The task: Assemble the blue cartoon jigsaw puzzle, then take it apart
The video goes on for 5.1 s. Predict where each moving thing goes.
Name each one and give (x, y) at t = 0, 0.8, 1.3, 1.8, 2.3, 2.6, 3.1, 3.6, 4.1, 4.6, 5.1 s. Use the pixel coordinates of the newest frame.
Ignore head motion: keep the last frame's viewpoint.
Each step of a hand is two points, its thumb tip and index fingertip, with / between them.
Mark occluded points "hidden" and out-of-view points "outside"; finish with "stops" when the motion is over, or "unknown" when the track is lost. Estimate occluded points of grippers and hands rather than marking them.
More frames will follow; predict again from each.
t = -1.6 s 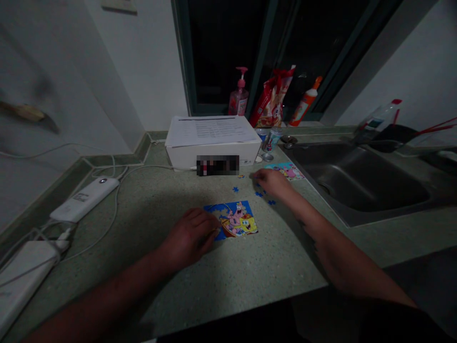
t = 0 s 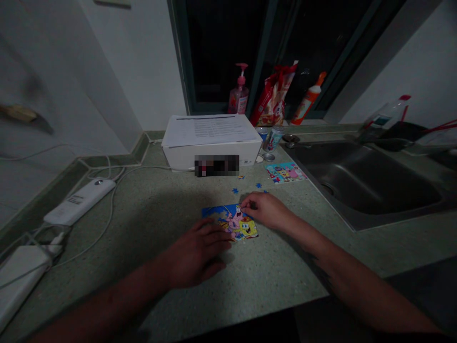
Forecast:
yellow patterned puzzle piece: (241, 177) (241, 177) (241, 177) (241, 177) (241, 177) (242, 178) (213, 221) (212, 222) (211, 220) (210, 223) (214, 229)
left hand: (224, 263)/(235, 248) (220, 253)/(233, 242) (198, 219)/(200, 207) (204, 249)/(210, 210) (205, 227)/(205, 208) (201, 220)/(204, 208) (205, 225)/(209, 221) (208, 228)/(209, 227) (210, 226)/(207, 223) (209, 228)/(206, 222) (204, 225)/(207, 215)
right hand: (245, 210)/(241, 210) (250, 201)/(246, 203) (277, 193)/(270, 193) (265, 186)/(262, 185) (243, 177)/(242, 176) (246, 178)/(244, 177) (219, 221)/(216, 221) (216, 224)/(215, 224) (217, 220)/(213, 219) (215, 226)/(212, 220) (224, 230)/(221, 228)

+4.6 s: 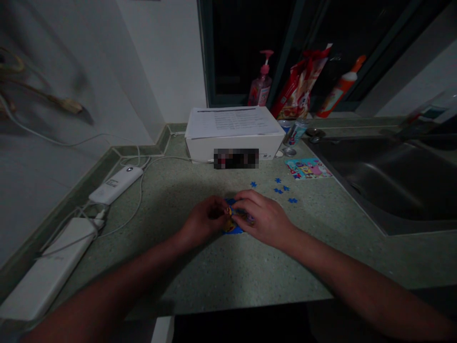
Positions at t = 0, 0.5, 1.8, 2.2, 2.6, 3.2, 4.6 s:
blue puzzle piece: (293, 200) (293, 200) (293, 200) (293, 200) (292, 200) (279, 205) (284, 202)
left hand: (229, 218)/(226, 211) (224, 214)/(227, 205) (222, 216)/(228, 205) (218, 206)/(222, 203) (221, 207)/(222, 204) stops
right hand: (235, 216)/(232, 210) (242, 221)/(239, 218) (238, 220)/(235, 221) (282, 178)/(279, 179) (297, 203)/(290, 199) (283, 205)/(276, 207) (270, 182)/(268, 180)

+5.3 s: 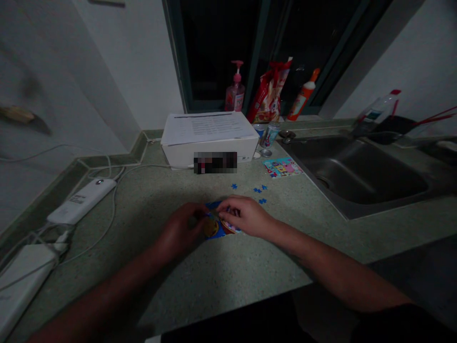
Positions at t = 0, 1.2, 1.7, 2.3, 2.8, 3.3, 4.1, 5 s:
blue puzzle piece: (216, 212) (187, 206) (187, 206) (187, 206) (187, 206) (187, 206) stops
blue puzzle piece: (258, 190) (257, 186) (224, 208) (224, 208) (223, 208) hidden hidden hidden
left hand: (204, 218)/(207, 214) (213, 231)/(219, 228) (225, 254)/(234, 236) (225, 255)/(234, 235) (225, 255)/(234, 236) (192, 210)/(199, 204) (186, 209)/(188, 207) (184, 209)/(188, 207)
right hand: (221, 213)/(218, 212) (256, 190)/(253, 189) (227, 209)/(222, 208) (228, 208)/(223, 207) (227, 208)/(226, 212) (237, 196)/(235, 199) stops

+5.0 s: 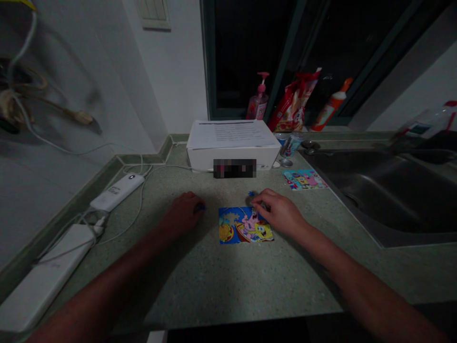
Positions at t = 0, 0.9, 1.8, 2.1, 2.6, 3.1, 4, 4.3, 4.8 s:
blue puzzle piece: (201, 207) (218, 211) (232, 215) (231, 216) (231, 216) (230, 221) hidden hidden hidden
left hand: (201, 210)/(205, 209) (218, 214)/(217, 214) (223, 219)/(223, 217) (229, 231)/(232, 232) (226, 221)/(225, 215) (226, 221)/(227, 217) (230, 232)/(235, 226) (231, 233)/(237, 224) (232, 237)/(239, 225)
right hand: (255, 204)/(252, 206) (245, 213)/(239, 210) (239, 219)/(235, 215) (244, 215)/(240, 213) (237, 220)/(235, 215) (234, 225)/(229, 218) (242, 218)/(239, 214) (242, 217)/(238, 214) (243, 219)/(240, 219)

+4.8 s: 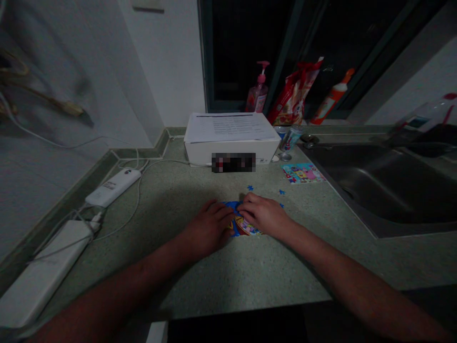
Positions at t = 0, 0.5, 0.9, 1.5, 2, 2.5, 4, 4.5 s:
blue puzzle piece: (250, 188) (250, 188) (251, 186) (257, 187) (239, 206) (232, 212) (225, 209) (225, 211)
left hand: (232, 230)/(238, 218) (231, 228)/(237, 218) (224, 219)/(230, 210) (222, 217)/(228, 210) (221, 216)/(226, 215) (226, 218)/(228, 219) (218, 210)/(223, 207) (219, 209)/(223, 204)
right hand: (242, 213)/(239, 213) (243, 212)/(240, 215) (258, 189)/(252, 185) (258, 189)/(256, 190) (241, 208)/(238, 208) (234, 216)/(235, 215) (233, 213)/(227, 208) (232, 216)/(227, 211)

